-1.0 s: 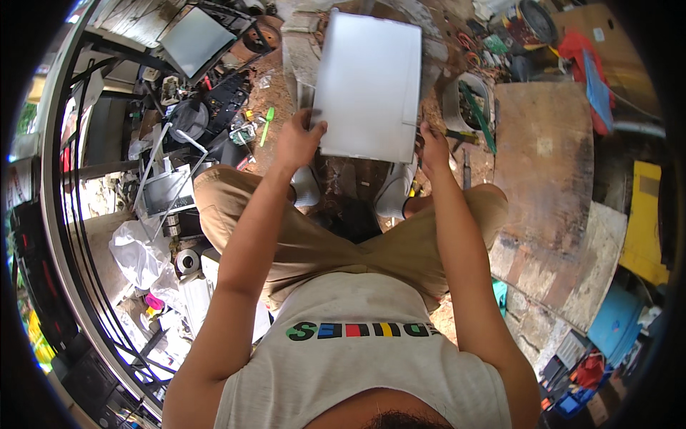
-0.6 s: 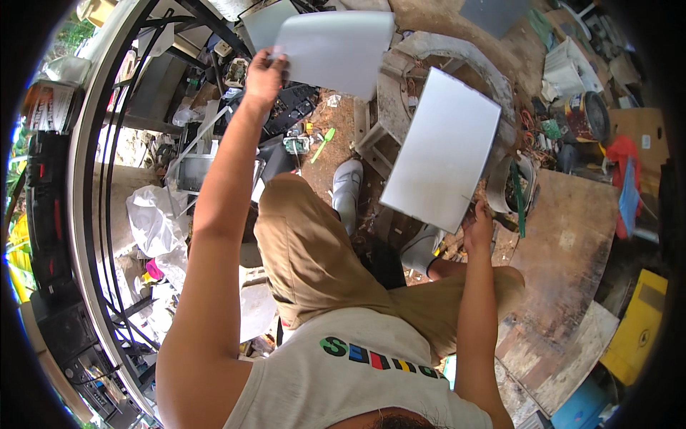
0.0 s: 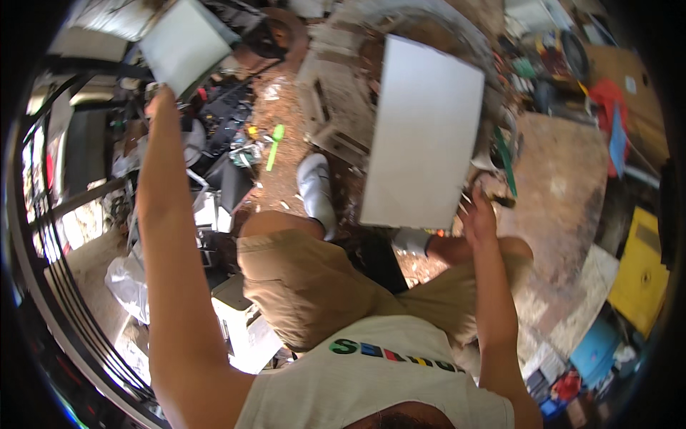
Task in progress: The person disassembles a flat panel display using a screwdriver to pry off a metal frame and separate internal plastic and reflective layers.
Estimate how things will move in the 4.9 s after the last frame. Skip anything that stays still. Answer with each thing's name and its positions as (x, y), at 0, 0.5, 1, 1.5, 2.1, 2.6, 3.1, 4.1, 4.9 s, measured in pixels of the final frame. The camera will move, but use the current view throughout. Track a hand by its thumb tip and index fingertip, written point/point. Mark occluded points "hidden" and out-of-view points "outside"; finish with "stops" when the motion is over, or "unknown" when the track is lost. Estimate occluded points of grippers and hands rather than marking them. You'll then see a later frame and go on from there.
grey metal display back plate: (422, 137) (413, 134) (412, 132) (407, 128) (441, 100) (457, 87) (419, 54) (382, 89) (403, 91)
white reflective sheet: (422, 134) (415, 134) (415, 133) (414, 134) (443, 148) (477, 167) (461, 154) (551, 224) (457, 371)
clear acrylic light guide plate: (422, 134) (415, 134) (415, 133) (414, 134) (443, 148) (477, 167) (461, 154) (551, 224) (457, 371)
yellow and black screwdriver: (496, 198) (523, 196) (505, 202) (496, 212) (476, 192) (457, 177) (490, 191) (570, 232) (591, 202)
left hand: (165, 85)/(160, 101) (376, 174)/(353, 149) (373, 196)/(351, 177) (371, 178)/(358, 174) (450, 188)/(436, 181) (437, 166)/(432, 156) (402, 80)/(381, 61) (339, 139)/(316, 134) (320, 288)/(336, 249)
right hand: (478, 187)/(467, 185) (490, 170)/(482, 168) (476, 186)/(470, 184) (473, 188)/(463, 186) (452, 179)/(435, 174) (428, 175)/(419, 173) (423, 162)/(419, 165) (549, 234)/(541, 225) (566, 232)/(557, 213)

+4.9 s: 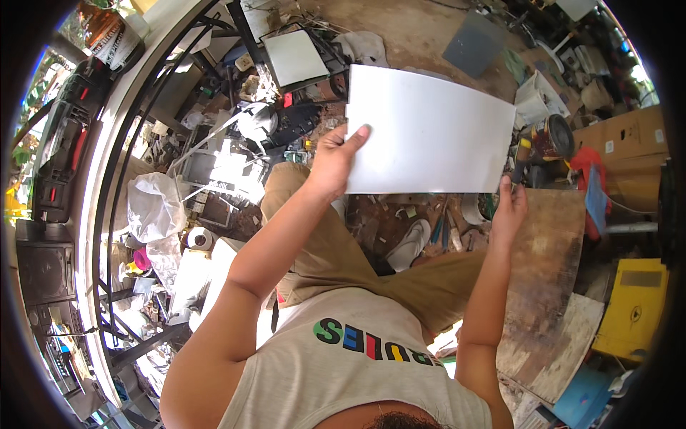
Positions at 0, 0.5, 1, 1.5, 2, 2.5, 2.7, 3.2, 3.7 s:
grey metal display back plate: (415, 112) (425, 92) stops
white reflective sheet: (427, 134) (429, 160) (422, 170) (430, 176) (423, 169) (422, 146) (433, 141) (491, 146) (432, 117)
clear acrylic light guide plate: (427, 134) (429, 160) (422, 170) (430, 176) (423, 169) (422, 146) (433, 141) (481, 191) (449, 175)
yellow and black screwdriver: (522, 156) (531, 184) (521, 194) (519, 193) (521, 194) (511, 188) hidden hidden hidden
left hand: (367, 126)/(375, 126) (338, 137)/(359, 138) (324, 132)/(356, 136) (311, 134)/(339, 138) (340, 143)/(353, 144) (332, 104)/(381, 113) (359, 104)/(396, 113) (484, 112)/(495, 117) (466, 97)/(473, 99)
right hand: (508, 175)/(504, 175) (518, 201)/(513, 199) (507, 209)/(502, 212) (506, 209)/(499, 213) (505, 206)/(498, 209) (499, 201)/(489, 199) (497, 204)/(488, 201) (460, 198)/(453, 196) (497, 156)/(466, 130)

